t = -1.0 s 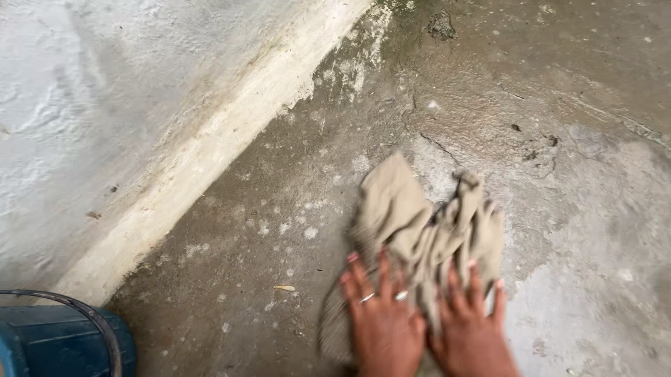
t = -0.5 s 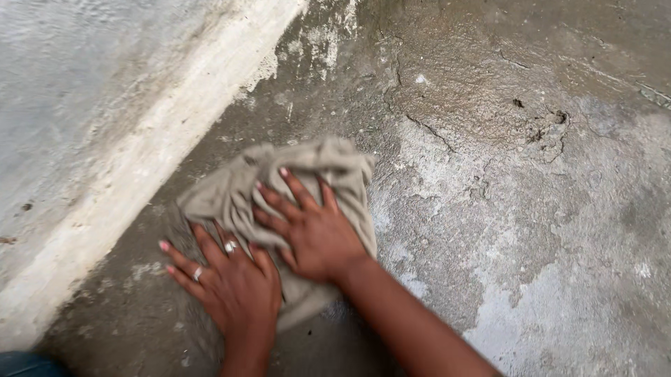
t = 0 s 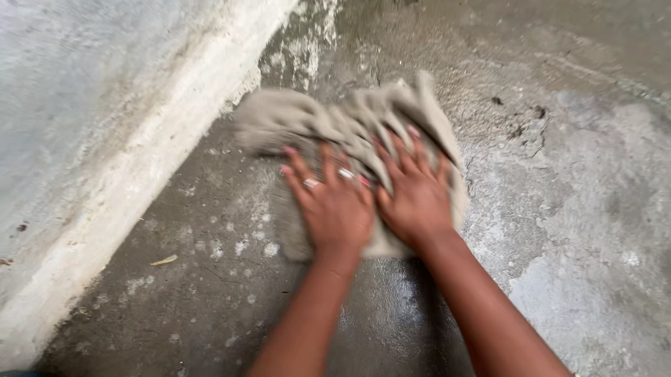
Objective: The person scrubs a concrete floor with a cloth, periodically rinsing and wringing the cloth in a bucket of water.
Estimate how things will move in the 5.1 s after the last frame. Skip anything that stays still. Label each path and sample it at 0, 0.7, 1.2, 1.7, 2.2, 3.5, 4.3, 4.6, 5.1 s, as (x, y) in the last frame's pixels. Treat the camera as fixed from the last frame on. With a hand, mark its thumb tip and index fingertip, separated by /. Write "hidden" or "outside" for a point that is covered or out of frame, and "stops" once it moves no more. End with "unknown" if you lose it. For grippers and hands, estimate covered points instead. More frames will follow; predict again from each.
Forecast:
beige cloth: (362, 162) (454, 182) (480, 116) (466, 239) (551, 162) (575, 218) (599, 154) (542, 246) (552, 219)
left hand: (361, 181)/(339, 149) (445, 179)/(429, 143) (473, 111)/(458, 77) (441, 271)/(431, 225) (541, 166)/(536, 129) (556, 244)/(548, 198) (586, 159)/(578, 125) (519, 291)/(518, 246) (545, 241)/(543, 197)
right hand: (376, 188)/(380, 142) (453, 191)/(475, 147) (481, 128)/(497, 94) (449, 292)/(473, 246) (547, 169)/(573, 145) (556, 254)/(588, 220) (606, 160)/(638, 132) (523, 298)/(553, 258) (554, 244)/(585, 207)

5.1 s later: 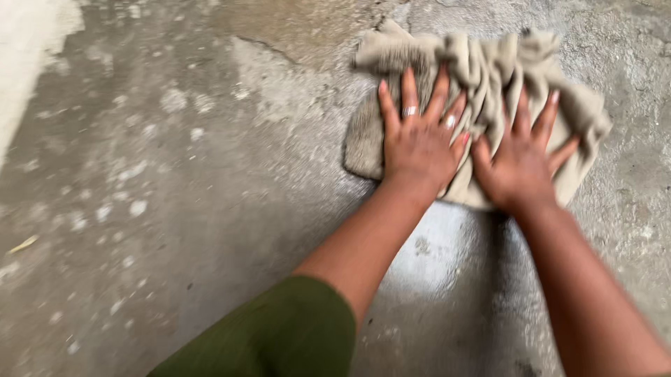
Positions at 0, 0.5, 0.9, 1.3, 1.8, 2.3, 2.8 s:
beige cloth: (474, 117) (560, 34) (520, 124) (429, 161) (522, 57) (603, 128) (475, 185)
left hand: (468, 139)/(463, 98) (556, 27)/(542, 10) (500, 165)/(495, 114) (392, 214)/(377, 164) (513, 67)/(485, 30) (592, 167)/(586, 129) (444, 201)/(431, 147)
right hand: (478, 141)/(503, 100) (569, 32)/(602, 5) (499, 175)/(531, 135) (396, 223)/(414, 178) (527, 62)/(536, 27) (591, 169)/(616, 134) (440, 216)/(466, 174)

